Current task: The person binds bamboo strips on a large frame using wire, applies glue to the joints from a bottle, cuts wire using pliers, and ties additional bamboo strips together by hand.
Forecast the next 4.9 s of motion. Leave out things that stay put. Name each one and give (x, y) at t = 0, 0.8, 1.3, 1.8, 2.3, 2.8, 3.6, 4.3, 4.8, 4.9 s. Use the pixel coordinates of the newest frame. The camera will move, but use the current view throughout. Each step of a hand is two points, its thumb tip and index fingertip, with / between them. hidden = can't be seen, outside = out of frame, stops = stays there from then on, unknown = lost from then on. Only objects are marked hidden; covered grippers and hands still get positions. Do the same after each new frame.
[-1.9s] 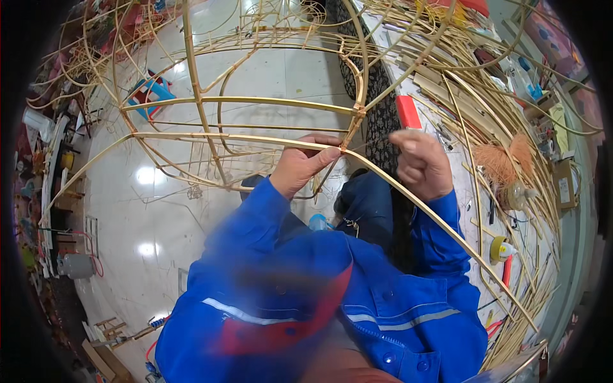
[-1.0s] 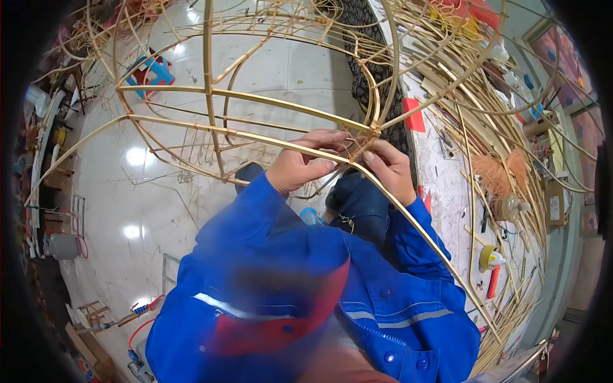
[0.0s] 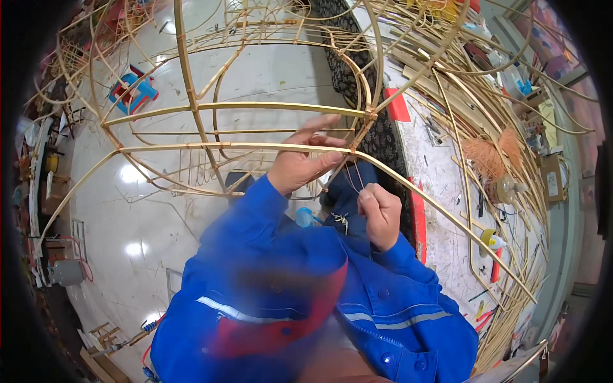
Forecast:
large bamboo frame: (244, 103) (239, 93) (241, 102) (233, 110) (233, 108) (240, 106) (246, 116) (234, 122) (238, 135) (239, 136)
thin copper-colored binding wire: (356, 175) (334, 143) (344, 166) (327, 151) (313, 166) (319, 154) (321, 185) (317, 183) (323, 201) (325, 201)
left hand: (339, 159)/(335, 119) (347, 156)/(348, 149) (339, 145)/(342, 142) (324, 150)/(323, 149) (302, 168)/(297, 163) (321, 150)/(314, 149) (323, 188)/(322, 188) (313, 192)/(318, 193) (319, 203)/(320, 204) (319, 205)/(318, 204)
right hand: (366, 193)/(362, 207) (336, 147)/(337, 144) (345, 185)/(344, 185) (332, 128)/(320, 136) (327, 123)/(327, 127) (329, 124)/(322, 123) (324, 187)/(321, 186) (319, 147)/(319, 146) (333, 202)/(328, 204) (330, 206)/(322, 206)

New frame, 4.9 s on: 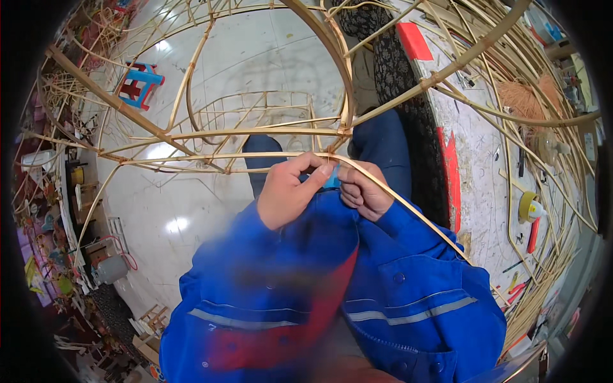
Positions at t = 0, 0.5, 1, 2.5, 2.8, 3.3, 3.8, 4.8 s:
large bamboo frame: (225, 110) (216, 106) (204, 105) (215, 96) (219, 94) (221, 78) (197, 35) (205, 58)
thin copper-colored binding wire: (336, 166) (323, 161) (309, 157) (307, 186) (321, 187) (348, 130) (351, 90) (377, 117)
left hand: (328, 173)/(329, 170) (319, 167)/(323, 165) (305, 166)/(310, 160) (293, 206)/(299, 201) (307, 201)/(315, 198) (343, 121)/(348, 101) (340, 73)/(351, 63) (372, 113)/(367, 96)
right hand: (343, 172)/(334, 171) (329, 163)/(328, 147) (310, 159)/(307, 139) (325, 142)/(328, 126) (341, 151)/(336, 145) (361, 138)/(352, 135) (365, 107)/(357, 99) (379, 134)/(371, 132)

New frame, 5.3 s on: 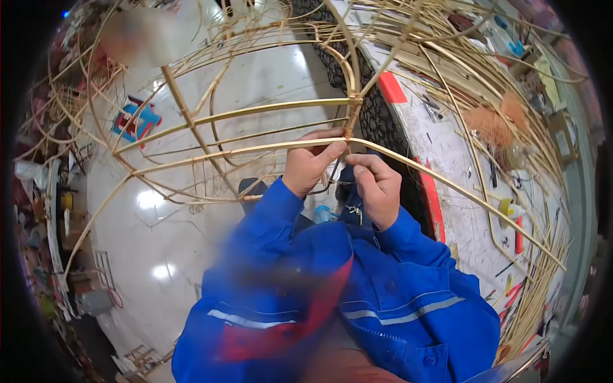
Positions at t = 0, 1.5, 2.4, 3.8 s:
large bamboo frame: (235, 103) (237, 106) (226, 117) (237, 141)
thin copper-colored binding wire: (349, 151) (328, 167) (326, 156) (328, 190)
left hand: (343, 146)/(341, 133) (342, 161)/(342, 150) (319, 156)/(322, 169) (321, 197)/(321, 191)
right hand: (359, 168)/(350, 164) (332, 183)/(315, 169) (326, 126)/(308, 137) (337, 184)/(331, 187)

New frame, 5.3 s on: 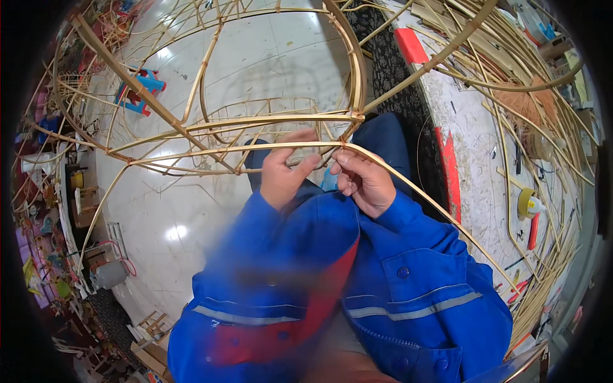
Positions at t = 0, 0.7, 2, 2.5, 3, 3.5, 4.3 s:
large bamboo frame: (230, 101) (243, 90) stops
thin copper-colored binding wire: (339, 153) (363, 144) (362, 139) (357, 149) stops
left hand: (309, 156)/(310, 144) (351, 141)/(358, 127) (351, 140)/(356, 126) (349, 136)/(353, 125) (349, 138)/(354, 128) (348, 138)/(352, 124) (352, 140)/(356, 134)
right hand: (344, 156)/(334, 156) (370, 152)/(362, 148) (367, 137)/(360, 149) (366, 154)/(356, 155) (364, 146)/(354, 146) (364, 154)/(354, 150) (365, 156)/(357, 155)

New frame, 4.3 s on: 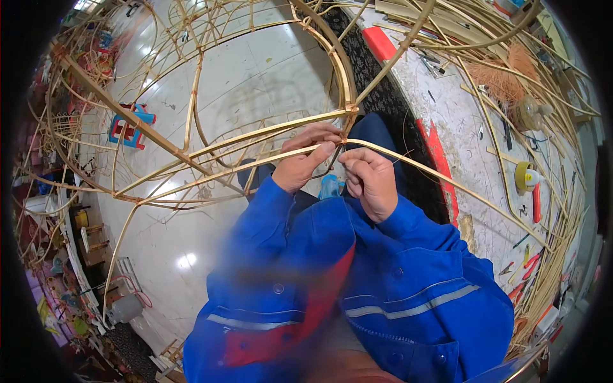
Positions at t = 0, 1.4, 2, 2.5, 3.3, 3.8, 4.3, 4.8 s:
large bamboo frame: (225, 120) (158, 77) (127, 62) (132, 64) (163, 62) (165, 49) (166, 42) (167, 53)
thin copper-colored binding wire: (341, 151) (312, 96) (294, 49) (276, 64) (319, 36) (341, 8) hidden hidden
left hand: (333, 148)/(337, 141) (286, 80)/(285, 76) (249, 38)/(258, 37) (250, 43)/(257, 44) (252, 109)/(234, 100) (230, 104)/(233, 95) (213, 107)/(215, 98) (207, 121)/(219, 111)
right hand: (348, 160)/(341, 161) (330, 110)/(322, 109) (318, 61)/(313, 56) (291, 76)/(285, 74) (330, 26)/(319, 28) (348, 1)/(336, 0) (347, 138)/(352, 141) (363, 102)/(363, 108)

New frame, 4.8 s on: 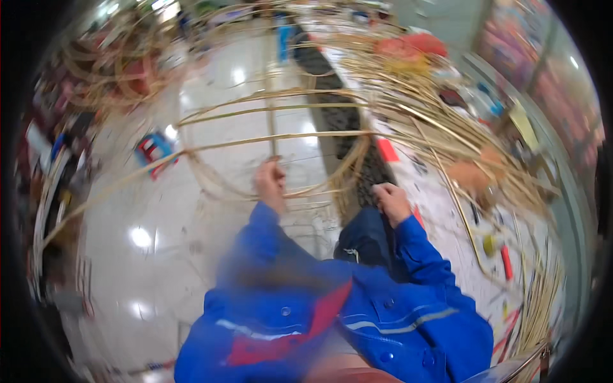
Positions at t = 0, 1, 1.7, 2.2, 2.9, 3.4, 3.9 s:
large bamboo frame: (268, 101) (251, 89) (277, 82) (277, 90) (281, 106) (287, 112) (290, 106)
thin copper-colored binding wire: hidden hidden hidden hidden (367, 154) (370, 171) (373, 170)
left hand: (271, 162)/(280, 160) (267, 139)/(272, 145) (278, 140)/(284, 145) (278, 146)/(283, 150) (277, 176)/(269, 171) (336, 201)/(331, 187) (366, 161)/(368, 162)
right hand: (376, 187)/(374, 192) (354, 127)/(353, 130) (373, 113)/(362, 117) (376, 128)/(366, 128) (373, 156)/(369, 160) (374, 176)/(369, 174) (380, 181)/(379, 179)

